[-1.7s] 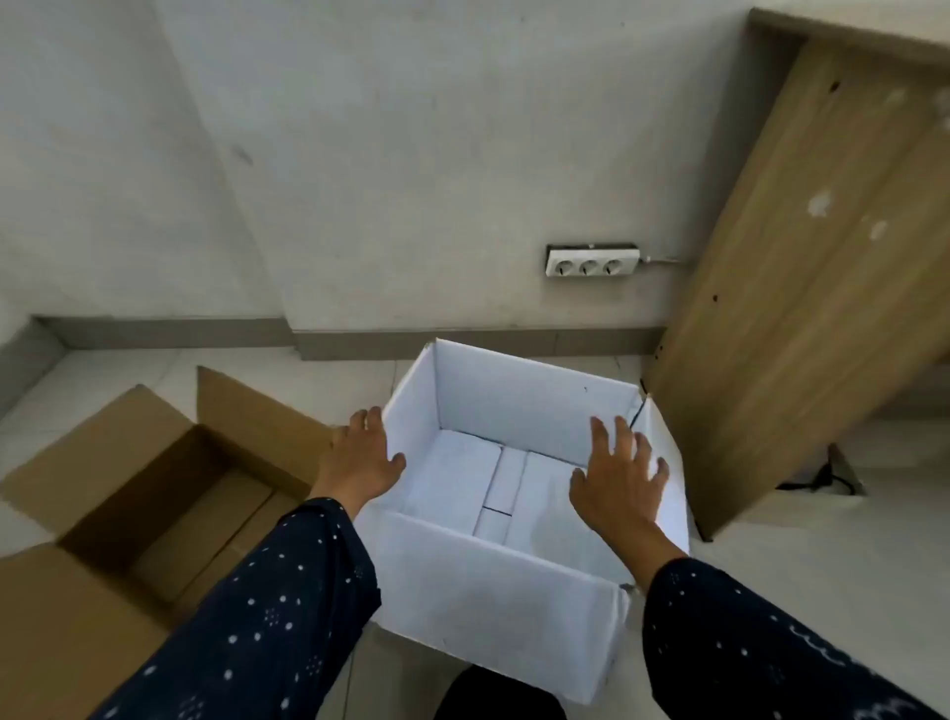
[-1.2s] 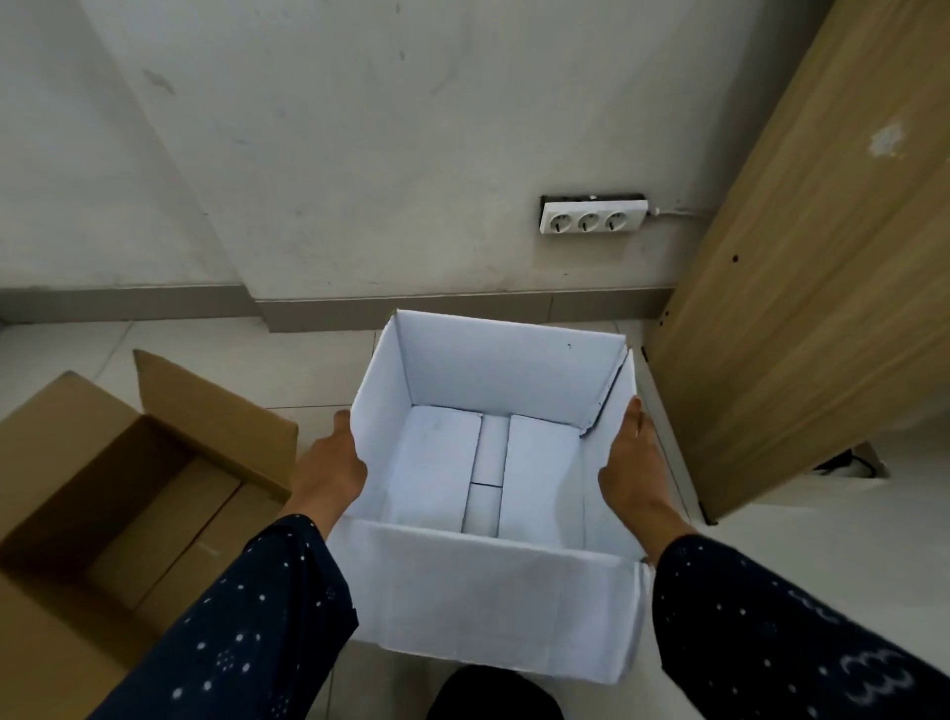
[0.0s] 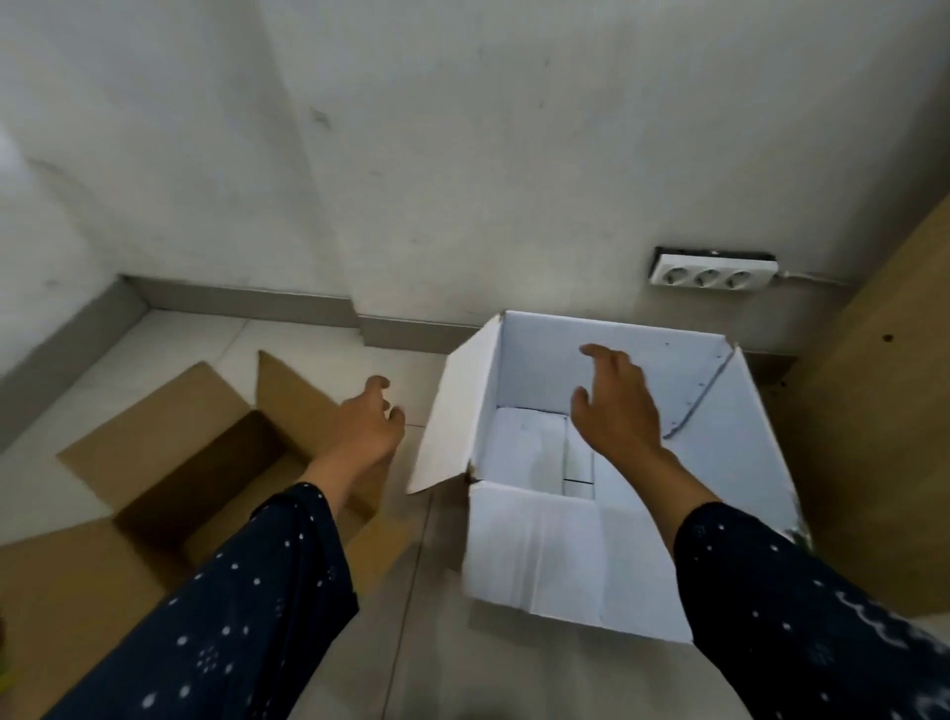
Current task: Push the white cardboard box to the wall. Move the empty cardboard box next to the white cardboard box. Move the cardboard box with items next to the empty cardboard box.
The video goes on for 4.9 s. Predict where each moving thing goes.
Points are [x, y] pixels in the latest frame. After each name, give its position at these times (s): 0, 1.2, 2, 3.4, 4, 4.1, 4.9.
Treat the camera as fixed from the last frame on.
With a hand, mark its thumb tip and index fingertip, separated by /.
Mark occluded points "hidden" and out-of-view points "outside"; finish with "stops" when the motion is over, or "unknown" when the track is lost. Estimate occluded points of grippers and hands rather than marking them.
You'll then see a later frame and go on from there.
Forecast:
plain brown cardboard box: [215, 505] [236, 486] [281, 432] [301, 411] stops
small cardboard box with yellow printed interior: hidden outside outside outside outside outside [10, 472]
left hand: [389, 406]/[378, 383] [80, 559]/outside [117, 427]/[121, 420] outside outside outside outside
right hand: [566, 394]/[569, 351] [310, 456]/[331, 440] [348, 420]/[365, 407] [49, 654]/[59, 641] [53, 577]/[69, 561] [42, 548]/[50, 530] [77, 467]/[98, 449]

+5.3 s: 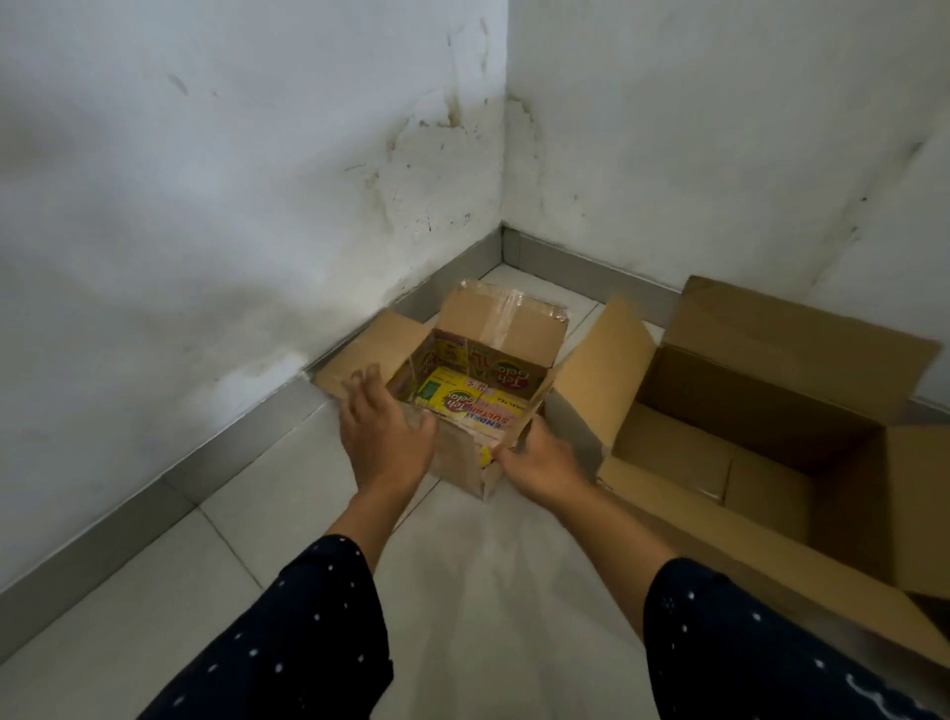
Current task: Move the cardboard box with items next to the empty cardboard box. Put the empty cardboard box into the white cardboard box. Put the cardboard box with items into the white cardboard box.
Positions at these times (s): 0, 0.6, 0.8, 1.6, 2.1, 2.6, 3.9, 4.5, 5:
plain brown cardboard box: [750, 453] [750, 453] [750, 453] [853, 406] outside outside outside stops
small cardboard box with yellow printed interior: [468, 398] [455, 380] [455, 380] [455, 380] [455, 380] [455, 380] [455, 380] [455, 380] [470, 401]
left hand: [426, 413]/[370, 368] [638, 397]/[618, 338] [634, 401]/[604, 346] [788, 307]/[764, 311] outside outside outside [593, 453]/[562, 404] [445, 424]/[428, 400]
right hand: [493, 440]/[516, 415] outside outside outside unknown

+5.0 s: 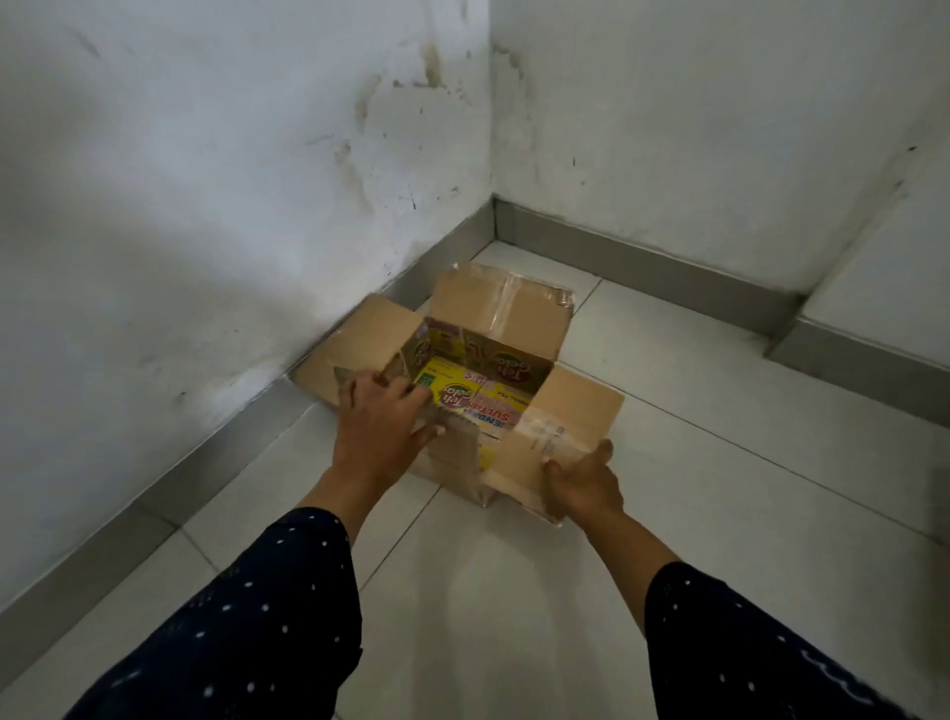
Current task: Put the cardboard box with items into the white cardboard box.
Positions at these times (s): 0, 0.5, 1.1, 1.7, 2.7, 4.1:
small cardboard box with yellow printed interior: [468, 398] [559, 415] [614, 425] outside outside outside
left hand: [441, 432]/[421, 405] [451, 407]/[423, 392] [498, 390]/[488, 393] outside outside outside
right hand: [547, 462]/[604, 446] [716, 451]/[735, 430] [796, 437]/[783, 445] outside unknown

